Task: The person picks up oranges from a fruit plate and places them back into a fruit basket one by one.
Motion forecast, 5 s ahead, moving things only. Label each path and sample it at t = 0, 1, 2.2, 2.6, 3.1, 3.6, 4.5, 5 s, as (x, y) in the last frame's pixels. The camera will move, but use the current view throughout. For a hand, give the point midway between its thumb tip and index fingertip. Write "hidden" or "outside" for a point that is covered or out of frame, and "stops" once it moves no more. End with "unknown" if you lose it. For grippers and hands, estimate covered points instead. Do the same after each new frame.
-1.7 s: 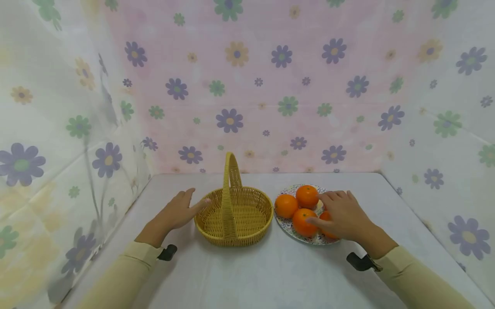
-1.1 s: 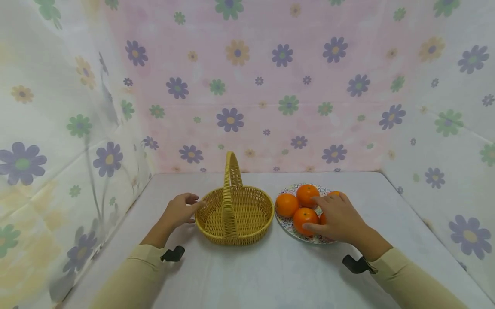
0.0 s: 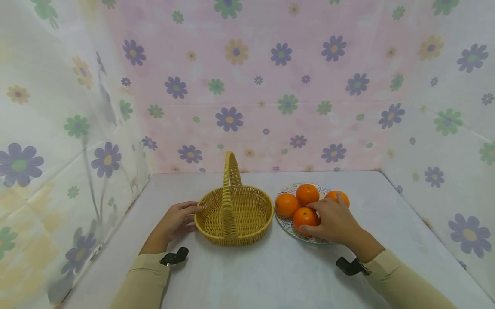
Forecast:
orange: (306, 221) (299, 209) (266, 205) (259, 207) (250, 216) (246, 222) stops
right hand: (298, 219) (291, 208) (257, 204) (249, 206) (241, 214) (238, 221) stops

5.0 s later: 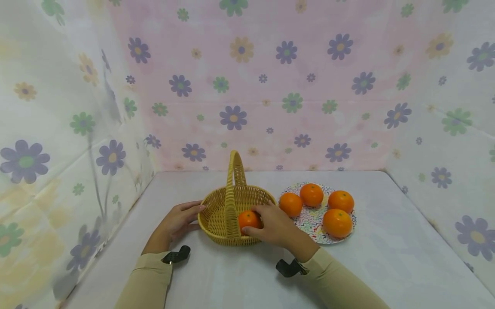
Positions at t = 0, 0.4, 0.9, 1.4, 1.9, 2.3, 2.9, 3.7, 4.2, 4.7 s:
right hand: (240, 220) (245, 212) (262, 196) (284, 185) (295, 183) (301, 184) (302, 188) stops

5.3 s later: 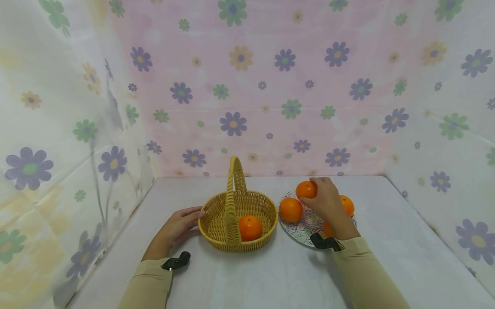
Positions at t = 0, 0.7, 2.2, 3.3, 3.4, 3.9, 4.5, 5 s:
orange: (307, 191) (299, 189) (270, 203) (264, 210) (263, 211) (261, 215) (258, 220) (256, 223)
right hand: (300, 189) (292, 186) (262, 202) (256, 210) (255, 211) (253, 215) (250, 218) (249, 220)

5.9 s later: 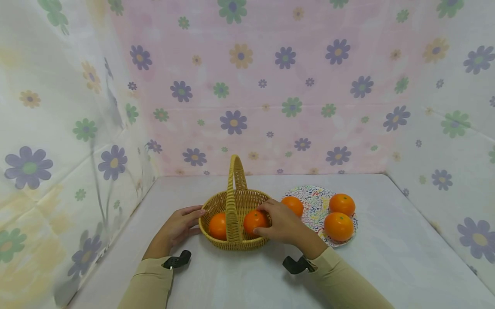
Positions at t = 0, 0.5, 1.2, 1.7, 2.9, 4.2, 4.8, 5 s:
orange: (292, 208) (292, 208) (292, 208) (292, 208) (290, 206) (289, 201) (289, 196) (288, 194)
right hand: (249, 221) (250, 219) (257, 211) (270, 201) (279, 207) (281, 201) (281, 196) (281, 193)

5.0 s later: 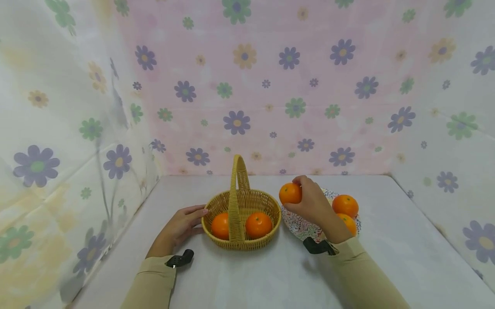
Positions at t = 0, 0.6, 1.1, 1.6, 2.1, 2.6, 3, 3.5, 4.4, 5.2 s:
orange: (291, 195) (280, 193) (273, 193) (265, 193) (255, 197) (246, 200) (241, 203) (240, 205) (240, 208) (243, 208)
right hand: (284, 193) (272, 192) (265, 191) (257, 192) (247, 195) (238, 200) (233, 203) (232, 206) (233, 209) (237, 205)

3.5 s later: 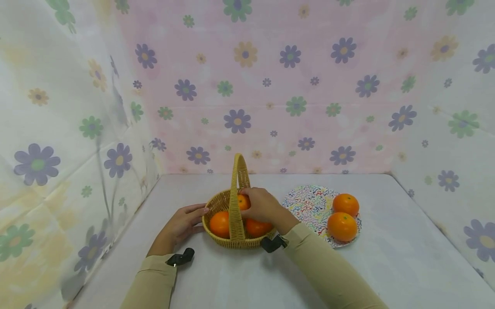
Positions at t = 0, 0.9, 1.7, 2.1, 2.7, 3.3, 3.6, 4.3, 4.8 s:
right hand: (233, 204) (233, 208) (237, 204) (249, 200) (275, 205) (313, 215) (325, 218) (334, 224) (335, 225)

